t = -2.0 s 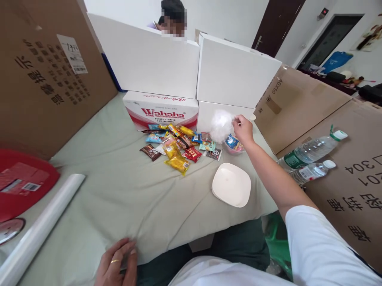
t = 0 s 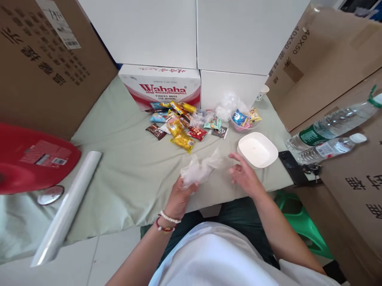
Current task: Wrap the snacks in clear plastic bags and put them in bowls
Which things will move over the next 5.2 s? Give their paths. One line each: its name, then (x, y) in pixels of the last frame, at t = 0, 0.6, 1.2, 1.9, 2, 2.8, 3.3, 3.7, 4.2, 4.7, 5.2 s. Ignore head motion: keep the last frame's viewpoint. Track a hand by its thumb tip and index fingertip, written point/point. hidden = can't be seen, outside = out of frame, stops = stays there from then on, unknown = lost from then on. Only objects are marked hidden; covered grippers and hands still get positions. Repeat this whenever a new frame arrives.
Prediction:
clear plastic bag: (197, 170) (200, 129) (213, 116) (197, 123) (192, 125) (164, 179) (163, 182) (179, 186) (201, 181) (208, 180) (204, 176)
left hand: (199, 181)/(194, 172) (202, 136)/(193, 131) (212, 118)/(210, 114) unknown
right hand: (230, 170)/(228, 158) (242, 176)/(236, 174) (240, 181)/(236, 175) (237, 173)/(236, 164) (223, 153)/(231, 138) unknown

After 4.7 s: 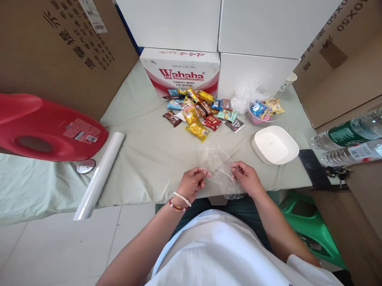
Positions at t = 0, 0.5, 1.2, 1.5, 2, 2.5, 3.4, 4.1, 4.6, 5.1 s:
yellow cake packet: (198, 131) (198, 131) (198, 131) (198, 131) (198, 131) (198, 131) (198, 131) (196, 131) (209, 136) (205, 166)
clear plastic bag: (220, 170) (216, 166) (207, 173) (201, 175) (201, 167) (204, 168) (212, 170) (208, 169) stops
left hand: (210, 170)/(206, 173) (202, 166)/(197, 168) (189, 164)/(185, 171) (184, 162)/(182, 169) (174, 167)/(171, 170) (185, 166)/(188, 163) (181, 168)/(188, 155) (188, 175)/(182, 158) (192, 176)/(182, 158) (176, 182)/(181, 166)
right hand: (230, 169)/(229, 169) (231, 163)/(229, 160) (223, 157)/(223, 160) (222, 154)/(207, 154) (223, 157)/(224, 150) (220, 155)/(224, 148) (233, 160)/(237, 153) (202, 134)/(205, 127) (210, 142)/(211, 135) (218, 194)/(215, 175)

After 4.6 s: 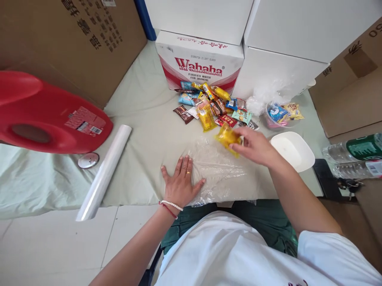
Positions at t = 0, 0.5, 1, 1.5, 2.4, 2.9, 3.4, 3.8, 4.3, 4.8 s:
yellow cake packet: (228, 138) (222, 171) (222, 171) (222, 171) (215, 170) (214, 167) (225, 167) (220, 165) (205, 167) (298, 119)
clear plastic bag: (216, 170) (216, 170) (217, 164) (214, 159) (213, 169) (213, 168) (222, 166) (216, 165) (203, 166) (297, 119)
left hand: (204, 178)/(193, 158) (187, 183)/(195, 168) (192, 178)/(194, 179) (172, 170)/(177, 160) unknown
right hand: (229, 145)/(229, 137) (234, 201)/(232, 181) (246, 177)/(241, 178) (227, 149)/(223, 136) (222, 177)/(210, 174) (220, 178)/(209, 175) (231, 181)/(224, 177) (234, 165)/(231, 162) (200, 171)/(205, 157) (307, 116)/(308, 110)

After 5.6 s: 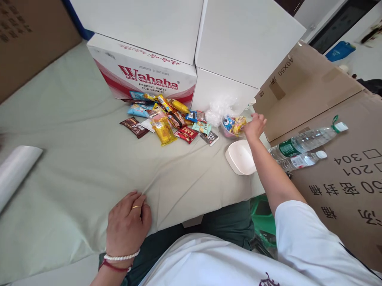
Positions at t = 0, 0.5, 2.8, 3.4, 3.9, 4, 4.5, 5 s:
clear plastic bag: hidden hidden (165, 203) (176, 200) (180, 208) (179, 216) (186, 222) (194, 188)
left hand: (145, 202)/(147, 197) (143, 204)/(148, 198) (146, 212)/(148, 186) (160, 192)/(155, 190) (150, 192)/(153, 179) (151, 197)/(155, 175) (162, 200)/(165, 183) (159, 196)/(164, 184)

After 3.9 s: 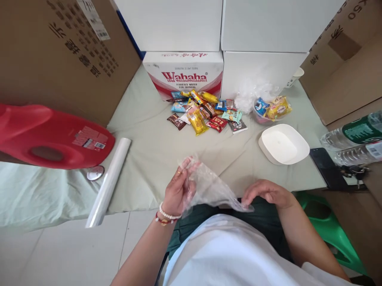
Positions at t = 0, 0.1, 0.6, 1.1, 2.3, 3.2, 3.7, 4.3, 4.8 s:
yellow cake packet: (197, 121) (197, 121) (197, 121) (197, 121) (197, 121) (197, 121) (198, 125) (218, 165) (216, 163)
clear plastic bag: (212, 187) (211, 193) (217, 199) (225, 172) (222, 161) (224, 165) (218, 168) stops
left hand: (187, 169)/(190, 160) (188, 173)/(190, 157) (196, 177)/(199, 164) (195, 174)/(198, 166) (187, 152)/(175, 146) (212, 176)/(207, 157) (212, 176)/(206, 157) (213, 177)/(206, 156) (212, 177)/(204, 154)
right hand: (261, 191)/(245, 197) (249, 173)/(233, 175) (219, 183)/(217, 182) (220, 146)/(213, 147) (213, 186)/(204, 178) (235, 151)/(232, 151) (197, 130)/(201, 128) (219, 166)/(219, 161) (222, 170)/(213, 160)

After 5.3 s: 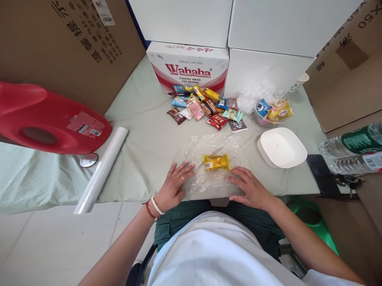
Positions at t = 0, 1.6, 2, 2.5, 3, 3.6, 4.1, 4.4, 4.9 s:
yellow cake packet: (216, 163) (213, 163) (218, 160) (215, 159) (206, 157) (259, 141) (331, 157) (351, 143) (322, 100)
clear plastic bag: (214, 167) (215, 164) (222, 160) (219, 160) (205, 157) (258, 142) (330, 159) (351, 145) (322, 102)
bunch of crumpled clear plastic bags: (255, 95) (255, 95) (255, 95) (255, 95) (255, 95) (255, 95) (260, 87) (257, 95) (248, 93)
left hand: (182, 190)/(197, 174) (189, 150)/(187, 151) (215, 163)/(213, 157) (212, 176)/(220, 159) (203, 181)/(213, 176) (176, 176)/(182, 173) (275, 101)/(282, 91) (256, 93)/(258, 96) (265, 97)/(263, 96)
right hand: (232, 194)/(226, 180) (219, 171)/(207, 169) (218, 173)/(209, 170) (236, 161)/(235, 161) (209, 153)/(207, 152) (266, 143)/(264, 133) (347, 160)/(362, 152) (366, 138)/(377, 127) (336, 93)/(338, 84)

